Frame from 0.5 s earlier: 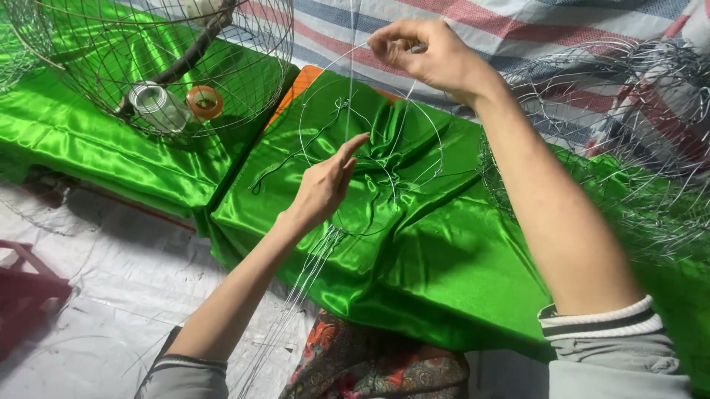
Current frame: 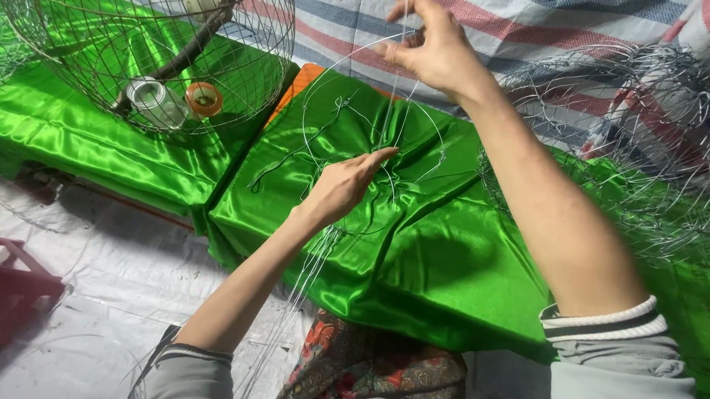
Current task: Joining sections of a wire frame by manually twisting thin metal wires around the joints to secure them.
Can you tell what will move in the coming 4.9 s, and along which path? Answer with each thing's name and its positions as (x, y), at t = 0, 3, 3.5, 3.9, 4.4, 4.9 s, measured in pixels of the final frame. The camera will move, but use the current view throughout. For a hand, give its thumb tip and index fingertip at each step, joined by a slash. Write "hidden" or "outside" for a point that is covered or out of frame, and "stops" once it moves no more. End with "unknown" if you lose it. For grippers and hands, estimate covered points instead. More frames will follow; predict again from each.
round wire frame: (375, 133) hidden hidden hidden (389, 94) (388, 92)
bundle of thin wire strands: (304, 283) (311, 265) (299, 239) (287, 166) (284, 138) (289, 150)
left hand: (369, 166)/(393, 146) (315, 305)/(311, 307) (255, 275)/(270, 246) (233, 117)/(291, 154) (240, 106)/(267, 100) (266, 123)/(269, 133)

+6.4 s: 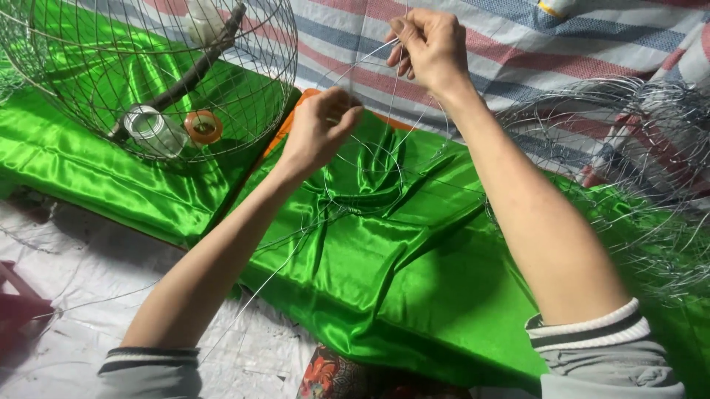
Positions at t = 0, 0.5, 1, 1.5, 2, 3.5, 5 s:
bundle of thin wire strands: (272, 244) (272, 244) (265, 244) (287, 238) stops
left hand: (358, 109)/(360, 110) (238, 155)/(243, 161) (217, 179)/(244, 221) (246, 197)/(280, 207) (537, 237)/(570, 204) (397, 49)/(381, 26) (395, 49)/(390, 36)
right hand: (390, 14)/(387, 35) (398, 12)/(393, 32) (408, 14)/(402, 5) (403, 6)/(394, 27) (387, 12)/(381, 31) (387, 10)/(387, 13) (426, 41)/(423, 45)

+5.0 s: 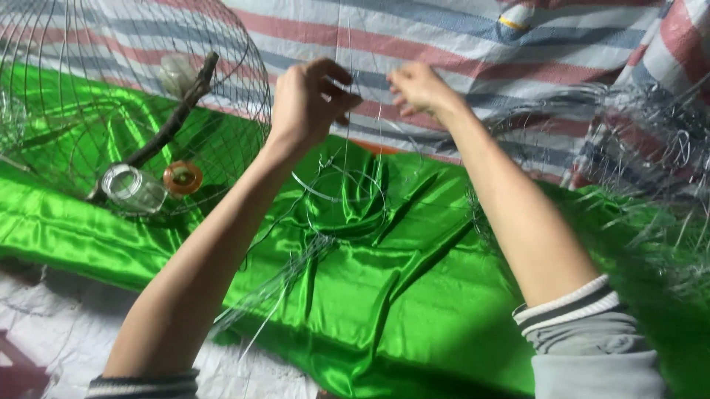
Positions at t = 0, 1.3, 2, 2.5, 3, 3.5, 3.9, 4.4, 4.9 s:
round wire frame: (353, 161) (363, 161) (365, 169) (360, 170) (358, 163) (358, 167) stops
left hand: (357, 94)/(351, 83) (365, 126)/(360, 116) (358, 130)/(357, 121) (358, 123)/(356, 113) (361, 119)/(361, 112) (365, 114)/(363, 106) stops
right hand: (390, 78)/(389, 81) (383, 103)/(377, 101) (381, 98)/(379, 94) (377, 99)/(376, 93) (378, 71)/(376, 71) (366, 76)/(360, 64) (361, 84)/(348, 63) (351, 99)/(347, 78) (349, 96)/(344, 87)

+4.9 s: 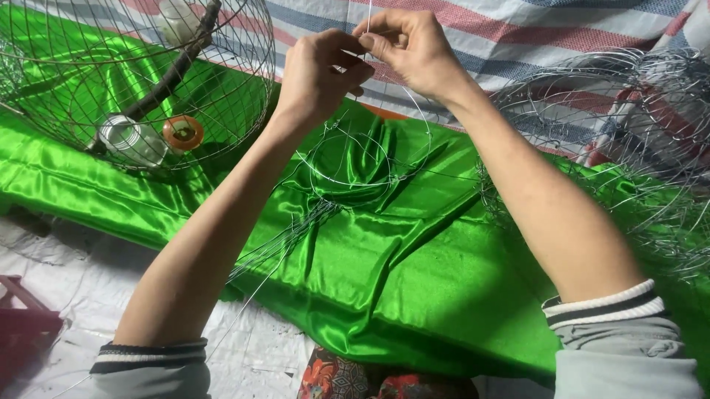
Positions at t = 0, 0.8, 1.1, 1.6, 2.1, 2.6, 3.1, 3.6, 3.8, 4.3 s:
left hand: (372, 69)/(369, 55) (414, 173)/(402, 166) (409, 176)/(402, 188) (403, 180)/(402, 190) (411, 175)/(400, 191) (403, 180)/(397, 194) (413, 174)/(396, 194) (358, 110)/(366, 108) (344, 47)/(343, 41) (365, 21)/(366, 23)
right hand: (359, 43)/(353, 33) (359, 40)/(356, 32) (356, 37)/(354, 30) (357, 35)/(355, 17) (356, 35)/(354, 9) (353, 36)/(359, 11) (354, 36)/(356, 10) (353, 36)/(353, 8) (354, 35)/(354, 6) (358, 39)/(363, 6)

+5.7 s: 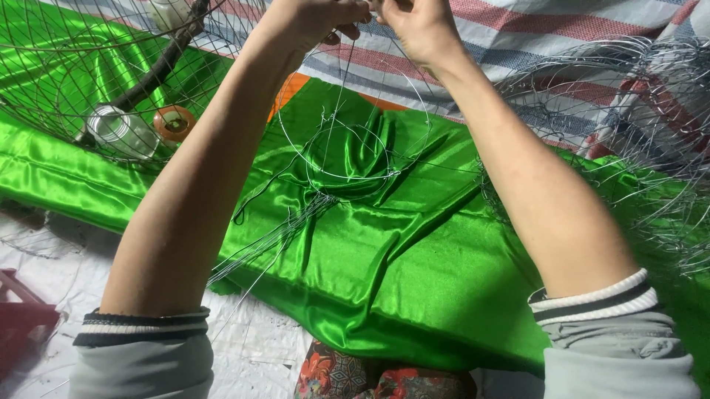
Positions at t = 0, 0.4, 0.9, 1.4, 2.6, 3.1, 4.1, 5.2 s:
round wire frame: (354, 116) (353, 117) (352, 116) (352, 116) (354, 107) (351, 101) (351, 110) (350, 113)
left hand: (366, 9)/(367, 10) (365, 5)/(362, 9) (360, 9)/(363, 14) (366, 6)/(363, 13) (367, 10)/(377, 0) (364, 7)/(372, 0) (366, 9)/(363, 5) (360, 8)/(360, 7)
right hand: outside outside outside outside/(375, 9) outside outside outside (365, 13)/(363, 25)

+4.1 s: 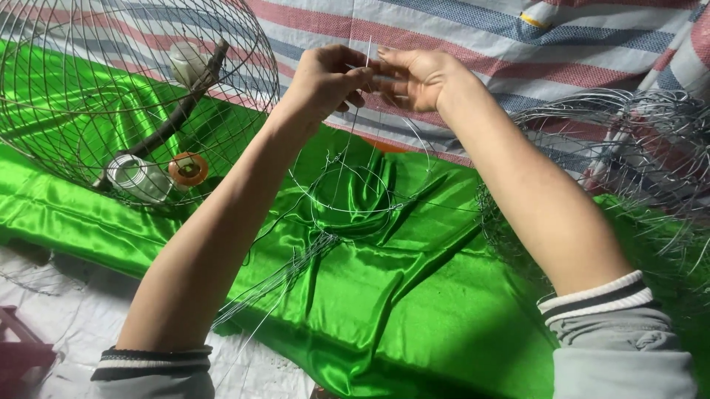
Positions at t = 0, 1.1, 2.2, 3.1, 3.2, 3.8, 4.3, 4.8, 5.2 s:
left hand: (373, 72)/(370, 68) (368, 72)/(367, 70) (374, 68)/(365, 70) (382, 61)/(371, 69) (380, 61)/(366, 65) (372, 69)/(361, 62) (373, 66)/(368, 57) (362, 65)/(376, 48) (364, 81)/(381, 51)
right hand: (380, 55)/(378, 58) (372, 73)/(370, 82) (372, 69)/(373, 79) (378, 77)/(379, 80) (380, 75)/(378, 82) (377, 70)/(373, 80) (376, 70)/(375, 79) (377, 69)/(380, 77) (374, 67)/(380, 77)

